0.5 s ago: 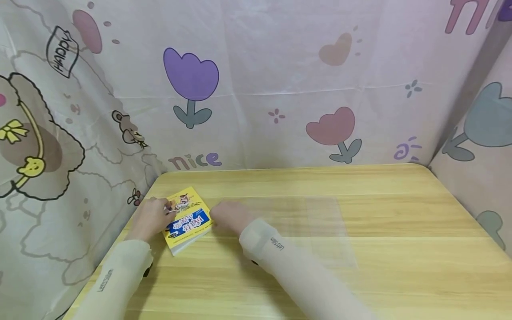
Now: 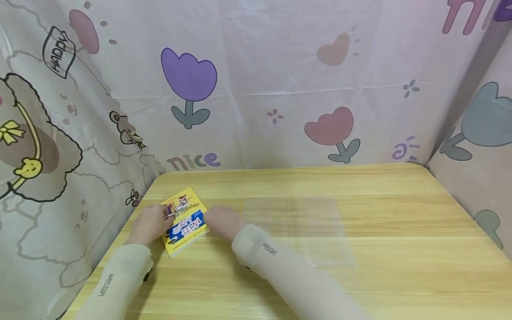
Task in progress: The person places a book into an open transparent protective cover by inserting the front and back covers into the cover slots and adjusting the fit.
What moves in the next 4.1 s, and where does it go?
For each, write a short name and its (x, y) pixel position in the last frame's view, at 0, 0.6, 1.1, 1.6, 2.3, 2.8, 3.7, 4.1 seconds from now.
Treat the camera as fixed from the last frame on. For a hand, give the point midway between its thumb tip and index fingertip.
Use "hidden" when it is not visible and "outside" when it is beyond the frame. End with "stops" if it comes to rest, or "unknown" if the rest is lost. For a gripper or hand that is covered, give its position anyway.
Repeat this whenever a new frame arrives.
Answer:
yellow paperback book: (183, 221) (178, 227) (178, 230) (179, 232) (173, 237) (171, 234) (167, 226) (169, 227)
left hand: (163, 221) (164, 220) (169, 220) (173, 220) (173, 225) (174, 254) (152, 244) (149, 242)
right hand: (202, 228) (191, 243) (181, 260) (169, 277) (186, 240) (196, 229) (188, 242) (180, 257)

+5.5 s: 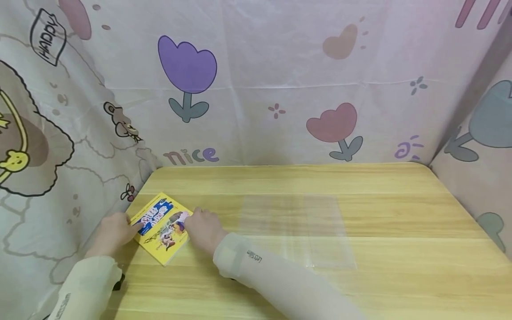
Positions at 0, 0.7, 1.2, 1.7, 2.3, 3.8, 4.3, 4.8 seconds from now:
yellow paperback book: (162, 228) (161, 228) (160, 228) (160, 227) (160, 218) (161, 200) (166, 199) (177, 198)
right hand: (184, 232) (185, 236) (185, 237) (185, 238) (187, 237) (185, 208) (194, 210) (203, 211)

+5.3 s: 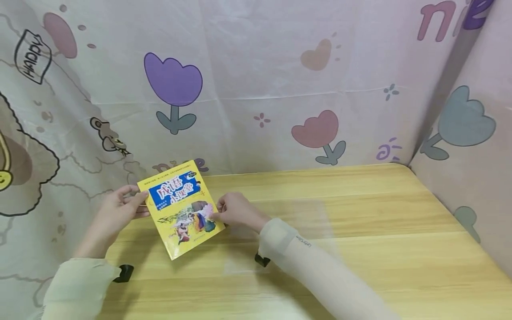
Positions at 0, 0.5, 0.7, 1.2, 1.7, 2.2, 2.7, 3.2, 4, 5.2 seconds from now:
yellow paperback book: (182, 208) (202, 208) (210, 208) (230, 208) (258, 208) (284, 212) (308, 221) (314, 229) (311, 232) (310, 233)
left hand: (137, 192) (160, 186) (169, 184) (192, 183) (221, 183) (249, 186) (273, 197) (279, 206) (278, 208) (279, 222)
right hand: (207, 220) (229, 223) (237, 225) (254, 226) (280, 229) (309, 233) (331, 242) (334, 247) (332, 254) (334, 254)

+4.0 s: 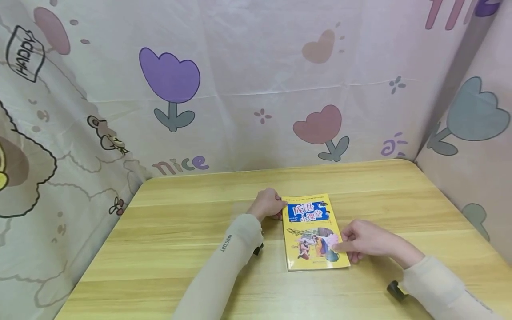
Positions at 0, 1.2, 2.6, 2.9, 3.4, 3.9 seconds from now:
left hand: (280, 207) (281, 221) (262, 216) (260, 225) (258, 230) (258, 230)
right hand: (335, 254) (337, 254) (338, 227) (337, 226) (336, 226) (335, 222)

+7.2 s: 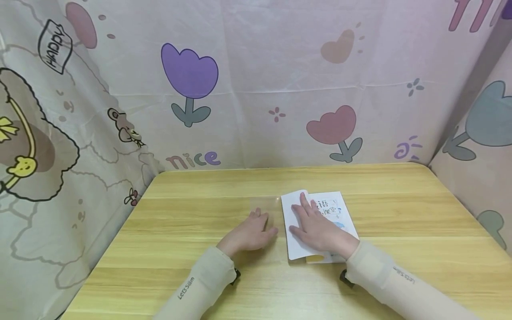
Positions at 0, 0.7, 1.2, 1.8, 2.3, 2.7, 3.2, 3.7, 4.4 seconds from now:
yellow paperback book: (320, 227) (318, 226) (316, 227) (312, 226) (311, 227) (309, 227) (307, 227) (304, 228) (301, 229)
transparent plastic book cover: (280, 228) (272, 222) (265, 220) (263, 232) (261, 234) (259, 235) hidden hidden (296, 265)
left hand: (267, 222) (269, 225) (268, 225) (265, 233) stops
right hand: (288, 217) (282, 218) (277, 218) (293, 218) (298, 225) (295, 226) (293, 227) (287, 231) (283, 232)

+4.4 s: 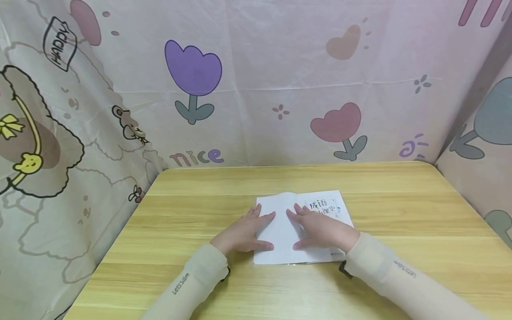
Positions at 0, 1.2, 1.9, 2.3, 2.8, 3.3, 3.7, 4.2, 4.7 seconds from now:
yellow paperback book: (305, 228) (306, 227) (306, 226) (307, 225) (306, 223) (302, 222) (297, 221) (292, 221) (287, 223)
transparent plastic book cover: (296, 264) (296, 264) (312, 263) (354, 259) (353, 256) (336, 250) (325, 246) (317, 243) (306, 232)
right hand: (286, 230) (327, 204) (334, 202) (342, 203) (338, 201) (322, 193) (310, 192) (302, 193) (286, 196)

